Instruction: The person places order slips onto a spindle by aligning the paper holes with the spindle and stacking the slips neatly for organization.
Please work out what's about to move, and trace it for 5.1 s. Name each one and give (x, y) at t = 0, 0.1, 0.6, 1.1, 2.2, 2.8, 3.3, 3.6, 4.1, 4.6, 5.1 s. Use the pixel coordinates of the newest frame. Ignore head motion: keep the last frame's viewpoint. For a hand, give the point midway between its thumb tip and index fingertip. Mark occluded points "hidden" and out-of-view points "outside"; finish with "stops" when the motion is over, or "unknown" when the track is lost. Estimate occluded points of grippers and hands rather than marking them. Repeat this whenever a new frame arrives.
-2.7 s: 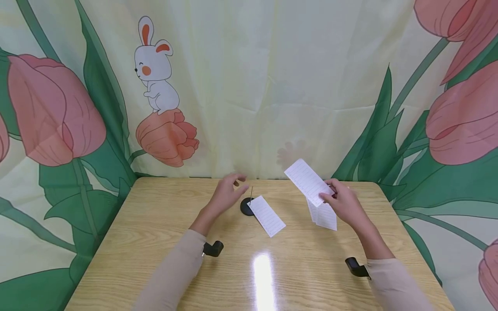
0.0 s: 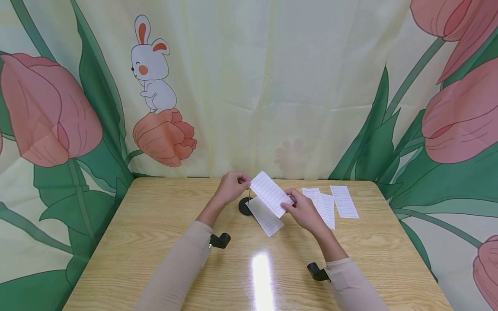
white order slip: (272, 194) (272, 194) (270, 197) (267, 204) (264, 215) stops
left hand: (253, 185) (253, 184) (252, 187) (252, 193) (251, 203) (251, 201) (252, 203) stops
right hand: (285, 201) (285, 201) (283, 204) (282, 213) (279, 222) (295, 218) (321, 214) (339, 210) (355, 205) (357, 212) (358, 212)

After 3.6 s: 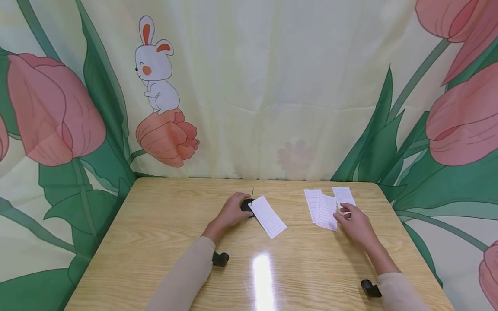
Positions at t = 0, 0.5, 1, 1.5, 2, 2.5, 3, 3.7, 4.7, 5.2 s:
white order slip: (345, 199) (345, 199) (346, 203) (346, 203) (346, 202) (348, 203) (352, 205) (360, 201) (343, 188) (324, 184)
left hand: (254, 205) (253, 206) (253, 208) (253, 207) (253, 208) (253, 207) (253, 207) (253, 208) (251, 200) (249, 187)
right hand: (341, 211) (357, 207) (360, 213) (360, 214) (359, 215) (362, 214) (366, 213) (374, 212) (356, 198) (339, 193)

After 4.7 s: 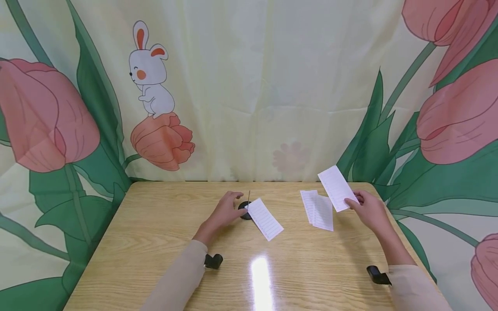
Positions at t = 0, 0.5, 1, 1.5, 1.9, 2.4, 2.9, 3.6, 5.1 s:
white order slip: (338, 188) (320, 184) (298, 186) (280, 191) (275, 192) (271, 196) (271, 198) (270, 199) (266, 209)
left hand: (248, 202) (246, 190) (253, 180) (257, 178) (256, 180) (254, 183) (254, 186) (253, 187) (251, 197)
right hand: (351, 198) (334, 193) (313, 194) (296, 198) (290, 199) (286, 202) (285, 203) (284, 204) (280, 217)

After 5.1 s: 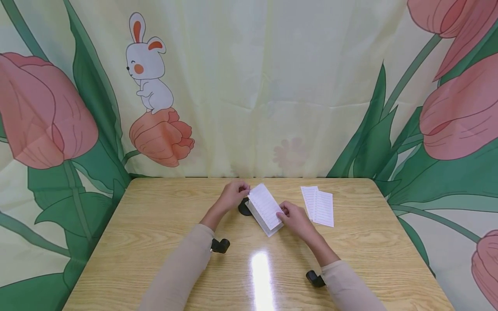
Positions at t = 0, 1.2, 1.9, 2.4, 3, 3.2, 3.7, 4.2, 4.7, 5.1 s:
white order slip: (266, 206) (264, 215) stops
left hand: (252, 193) (251, 202) (250, 201) (249, 203) stops
right hand: (280, 213) (278, 221) (292, 217) (322, 212) (335, 215) stops

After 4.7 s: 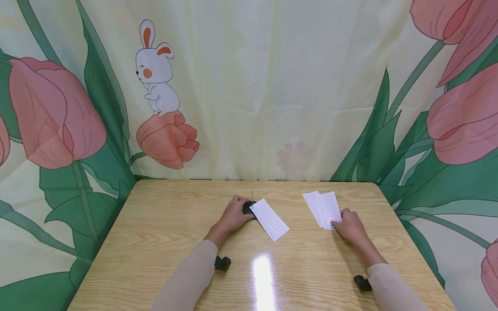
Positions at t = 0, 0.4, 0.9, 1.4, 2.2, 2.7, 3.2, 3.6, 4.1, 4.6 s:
white order slip: (330, 211) (331, 210) (330, 208) (329, 202) (322, 184) (308, 177) (290, 179) (281, 183) (277, 188) (273, 193)
left hand: (254, 208) (254, 208) (254, 208) (253, 207) (245, 191) (245, 176) (259, 168) (262, 171) (259, 175) (255, 183)
right hand: (341, 221) (341, 221) (346, 216) (346, 210) (339, 193) (327, 186) (309, 187) (299, 189) (294, 193) (290, 197)

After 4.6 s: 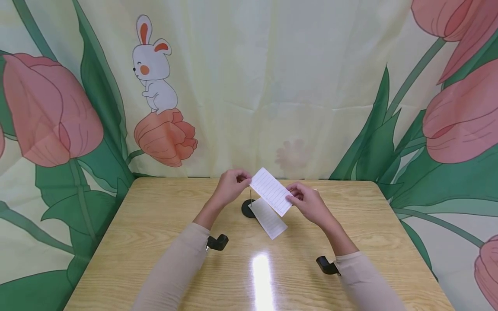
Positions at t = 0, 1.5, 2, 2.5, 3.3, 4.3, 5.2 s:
white order slip: (272, 192) (271, 196) (270, 199) (269, 205) (266, 216) stops
left hand: (253, 181) (253, 187) (252, 189) (253, 194) (253, 203) (252, 203) (253, 208)
right hand: (289, 196) (288, 199) (286, 202) (285, 210) (282, 221) (296, 219) (331, 213)

